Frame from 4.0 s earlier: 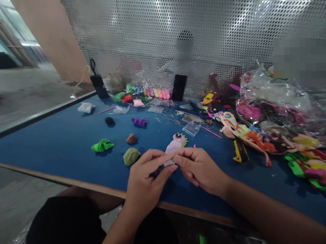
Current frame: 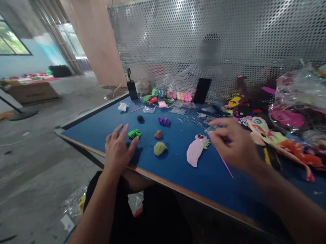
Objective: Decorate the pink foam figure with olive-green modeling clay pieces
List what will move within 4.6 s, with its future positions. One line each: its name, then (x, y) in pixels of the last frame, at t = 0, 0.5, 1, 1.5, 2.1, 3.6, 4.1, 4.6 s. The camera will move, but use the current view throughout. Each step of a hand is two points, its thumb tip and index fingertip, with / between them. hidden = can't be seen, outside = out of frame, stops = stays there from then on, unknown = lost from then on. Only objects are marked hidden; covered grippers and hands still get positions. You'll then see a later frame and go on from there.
olive-green clay lump: (160, 148) (170, 149) (181, 155) (179, 154) (174, 158) (176, 161) (173, 160) (167, 154)
small olive-green clay piece: hidden hidden hidden hidden (197, 148) hidden (184, 153) (185, 154)
left hand: (138, 139)/(130, 128) (170, 151)/(169, 145) (189, 156)/(188, 147) (186, 150)/(189, 144) (189, 154)/(188, 150) (178, 142)/(177, 151) (176, 141)/(172, 149) (184, 150)/(171, 152)

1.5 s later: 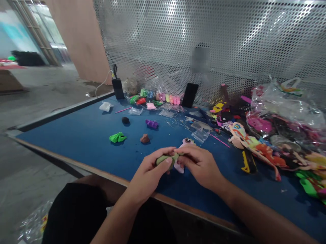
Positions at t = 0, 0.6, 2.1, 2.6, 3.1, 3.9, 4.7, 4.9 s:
olive-green clay lump: (165, 161) (160, 166) (162, 169) (159, 168) (152, 161) (153, 166) (153, 166) (154, 163)
small olive-green clay piece: hidden (184, 154) hidden (170, 160) (171, 161) (178, 155) (180, 152) (184, 151)
left hand: (173, 157)/(176, 149) (175, 161)/(175, 156) (164, 148)/(163, 158) (162, 147)/(158, 155) (170, 157)/(157, 159) (157, 150)/(154, 147) (155, 159)/(154, 149) (150, 154)/(154, 144)
right hand: (178, 156)/(174, 154) (187, 145)/(186, 153) (169, 171)/(166, 171) (173, 162)/(170, 159) (174, 162)/(173, 163) (179, 155)/(179, 155) (180, 155)/(179, 155) (180, 153)/(177, 149)

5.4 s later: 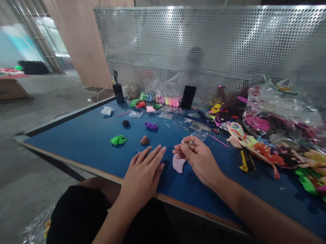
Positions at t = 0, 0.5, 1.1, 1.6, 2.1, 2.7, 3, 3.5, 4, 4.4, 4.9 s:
small olive-green clay piece: (189, 144) (183, 150) (175, 156) (175, 159) (174, 160) (174, 163) (174, 162) (177, 170) (175, 171) (175, 169) (175, 164)
left hand: (160, 165)/(167, 148) (170, 159)/(170, 144) (172, 158)/(177, 154) (172, 159)/(177, 157) (171, 161)/(176, 157) (173, 163)/(178, 160) (173, 164)/(179, 159) (175, 168)/(180, 166) (173, 171)/(178, 167) (171, 168)/(178, 165) (173, 166)/(181, 160)
right hand: (182, 145)/(182, 143) (176, 152)/(173, 149) (177, 153)/(180, 166) (175, 156)/(176, 164) (173, 158)/(173, 168) (173, 161)/(177, 171) (175, 159)/(178, 170) (178, 167)/(177, 172) (177, 167)/(175, 171) (175, 171)/(173, 173) (173, 164)/(177, 174)

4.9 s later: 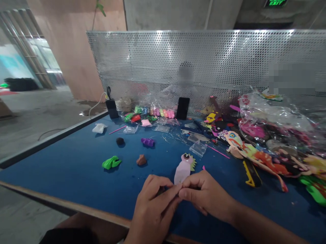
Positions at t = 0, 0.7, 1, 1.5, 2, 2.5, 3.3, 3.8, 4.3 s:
small olive-green clay piece: (179, 192) (177, 183) (179, 186) (179, 187) (179, 189) (178, 189) (178, 186) (167, 180) (144, 176)
left hand: (177, 193)/(185, 185) (172, 185)/(177, 180) (174, 187)/(180, 181) (174, 189)/(181, 183) (176, 190)/(181, 185) (175, 190)/(180, 185) (175, 194)/(178, 192) (161, 187)/(164, 184) (141, 178)/(137, 175)
right hand: (176, 192)/(182, 202) (178, 185)/(175, 191) (180, 186)/(175, 193) (180, 188)/(180, 194) (181, 183)/(181, 189) (180, 186)/(182, 192) (180, 185)/(182, 190) (185, 170)/(183, 173) (162, 181)/(158, 182)

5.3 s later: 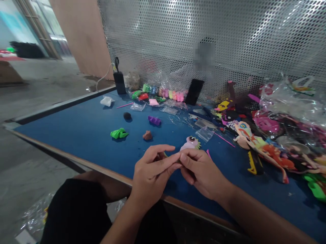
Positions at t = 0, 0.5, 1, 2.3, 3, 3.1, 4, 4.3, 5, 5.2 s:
small olive-green clay piece: (171, 160) (181, 166) (177, 162) (175, 159) (177, 162) (177, 162) (180, 166) (179, 165) stops
left hand: (176, 162)/(183, 154) (181, 170)/(190, 160) (175, 164)/(180, 160) (175, 163)/(178, 158) (175, 166)/(179, 161) (176, 165)/(179, 161) (178, 167)/(183, 160) (180, 170)/(183, 156) (178, 167)/(181, 158) (177, 165)/(181, 159)
right hand: (178, 154)/(177, 167) (185, 162)/(182, 170) (180, 156)/(178, 168) (179, 156)/(186, 173) (183, 154)/(182, 165) (181, 160)/(185, 170) (179, 167)/(180, 172) (177, 160)/(180, 169) (182, 154)/(195, 175) (182, 153)/(196, 174)

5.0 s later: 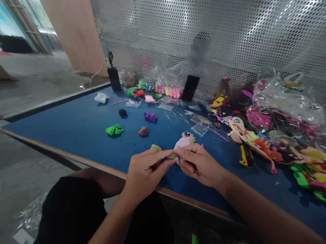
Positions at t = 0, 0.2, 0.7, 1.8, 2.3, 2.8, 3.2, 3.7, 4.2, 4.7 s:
pink foam figure with green spikes: (183, 142) (183, 142) (183, 142) (183, 142) (183, 142) (183, 142) (183, 142) (197, 134) (185, 142) (179, 142)
left hand: (172, 160)/(175, 152) (171, 159)/(175, 152) (173, 160)/(176, 153) (170, 159)/(175, 157) (172, 161)/(176, 157) (173, 162)/(176, 160) (172, 163)/(176, 161) (169, 160)/(172, 157) (177, 158)/(177, 157) (175, 159)/(176, 157)
right hand: (176, 147)/(188, 167) (176, 146)/(189, 167) (173, 156)/(174, 163) (170, 160)/(170, 163) (183, 140)/(178, 146) (195, 141)/(178, 138) (188, 139)/(177, 140) (203, 124)/(199, 128) (200, 137)/(192, 142) (183, 139)/(181, 141)

